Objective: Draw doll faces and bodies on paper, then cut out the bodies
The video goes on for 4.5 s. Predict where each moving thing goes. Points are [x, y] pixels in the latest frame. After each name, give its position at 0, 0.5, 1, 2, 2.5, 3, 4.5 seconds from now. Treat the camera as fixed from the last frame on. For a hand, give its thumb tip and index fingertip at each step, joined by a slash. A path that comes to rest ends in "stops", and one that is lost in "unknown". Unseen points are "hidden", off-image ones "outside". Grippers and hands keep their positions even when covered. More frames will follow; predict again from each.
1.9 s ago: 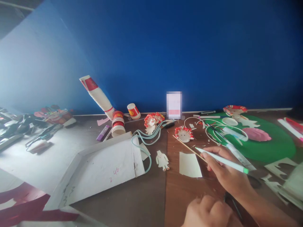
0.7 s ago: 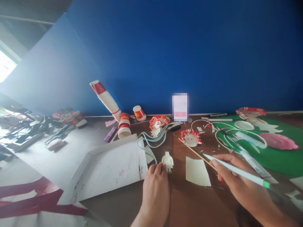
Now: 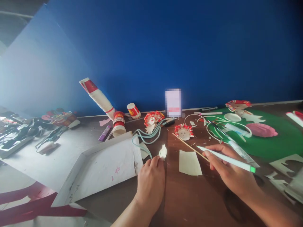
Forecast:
white marker with green end: [226, 158] [228, 159] [218, 162] stops
white paper doll body cutout: [163, 153] [190, 158] [191, 160] stops
left hand: [159, 165]/[163, 163] [187, 170]/[189, 169] [191, 176]/[191, 175] [194, 175]/[191, 177] [193, 177]/[191, 176] [194, 183]/[191, 177] [197, 182]/[192, 168]
right hand: [205, 151]/[206, 151] [206, 151]/[207, 151] [202, 154]/[200, 151] [200, 157]/[199, 154] stops

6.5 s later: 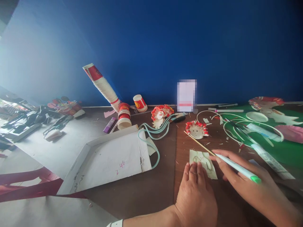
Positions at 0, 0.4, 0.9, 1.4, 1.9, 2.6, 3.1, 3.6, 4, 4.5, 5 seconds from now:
white marker with green end: [237, 167] [244, 167] [239, 172] [234, 174] [235, 174] [243, 170] [239, 166] [234, 167] stops
left hand: [212, 187]/[203, 169] [211, 186]/[205, 169] [209, 186]/[205, 169] [211, 186]/[208, 168] [210, 184]/[208, 167] [208, 184]/[205, 173] [207, 183]/[205, 171] [209, 184]/[206, 169] stops
right hand: [218, 159]/[213, 155] [221, 158]/[217, 151] [219, 163]/[213, 155] [220, 167]/[213, 158] [220, 167]/[213, 158] [222, 161]/[215, 154] [218, 162]/[216, 159] [215, 164]/[214, 164] [214, 164]/[214, 164] [213, 163]/[214, 166] [214, 165]/[216, 169]

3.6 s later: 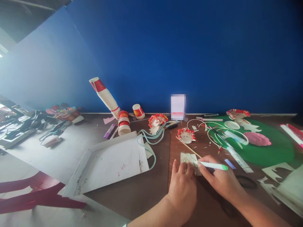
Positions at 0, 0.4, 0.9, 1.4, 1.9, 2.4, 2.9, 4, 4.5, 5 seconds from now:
white marker with green end: [213, 165] [212, 166] [211, 165] [212, 165] [212, 165] [214, 163] [215, 163] [221, 162] [214, 164] [211, 164]
right hand: [199, 163]/[199, 164] [199, 164]/[199, 164] [198, 163]/[200, 166] [199, 164]/[201, 168] [199, 165]/[202, 169] [201, 164]/[203, 169] [202, 164]/[204, 169] [206, 157]/[203, 155] [199, 163]/[198, 162] [197, 163]/[197, 164]

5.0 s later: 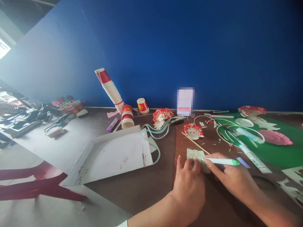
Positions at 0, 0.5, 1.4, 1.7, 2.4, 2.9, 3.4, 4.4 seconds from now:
white marker with green end: [223, 161] [218, 160] [220, 157] [229, 159] [221, 169] [221, 168] [222, 167] [236, 160]
white paper doll body cutout: [197, 158] [197, 158] [197, 158] [197, 158] [195, 157] [195, 157] [174, 134] [165, 142]
left hand: [203, 180]/[201, 169] [203, 179]/[201, 163] [202, 179]/[201, 165] [203, 178]/[201, 169] [203, 172]/[200, 168] [203, 175]/[200, 166] [179, 145]/[179, 143] [185, 160]/[187, 166]
right hand: [207, 159]/[206, 160] [204, 159]/[204, 159] [205, 159]/[207, 164] [210, 158]/[209, 158] [211, 166]/[207, 166] [213, 164]/[209, 167] [212, 165]/[208, 168] [217, 158]/[210, 152]

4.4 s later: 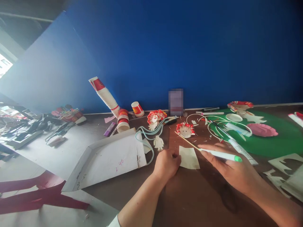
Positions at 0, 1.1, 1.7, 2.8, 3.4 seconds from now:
white marker with green end: [221, 154] [213, 157] [212, 157] stops
right hand: [204, 153]/[199, 148] [197, 158]/[199, 161] [197, 159]/[200, 163] [197, 161]/[201, 166] [196, 160]/[200, 166]

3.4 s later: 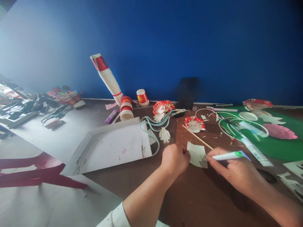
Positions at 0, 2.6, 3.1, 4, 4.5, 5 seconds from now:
white marker with green end: [224, 156] [240, 150] [240, 150] hidden hidden hidden
small square of cream paper: [197, 154] [189, 128] [217, 117] [206, 117] stops
black-handled scissors: hidden [295, 146] [239, 114] [228, 114] stops
left hand: [186, 152]/[188, 157] [182, 134]/[182, 135] [210, 122]/[205, 124] [187, 108]/[194, 93] [184, 101]/[191, 83] [199, 109]/[193, 110]
right hand: [207, 157]/[209, 162] outside/[299, 141] [229, 115]/[229, 116] [216, 117]/[218, 114] stops

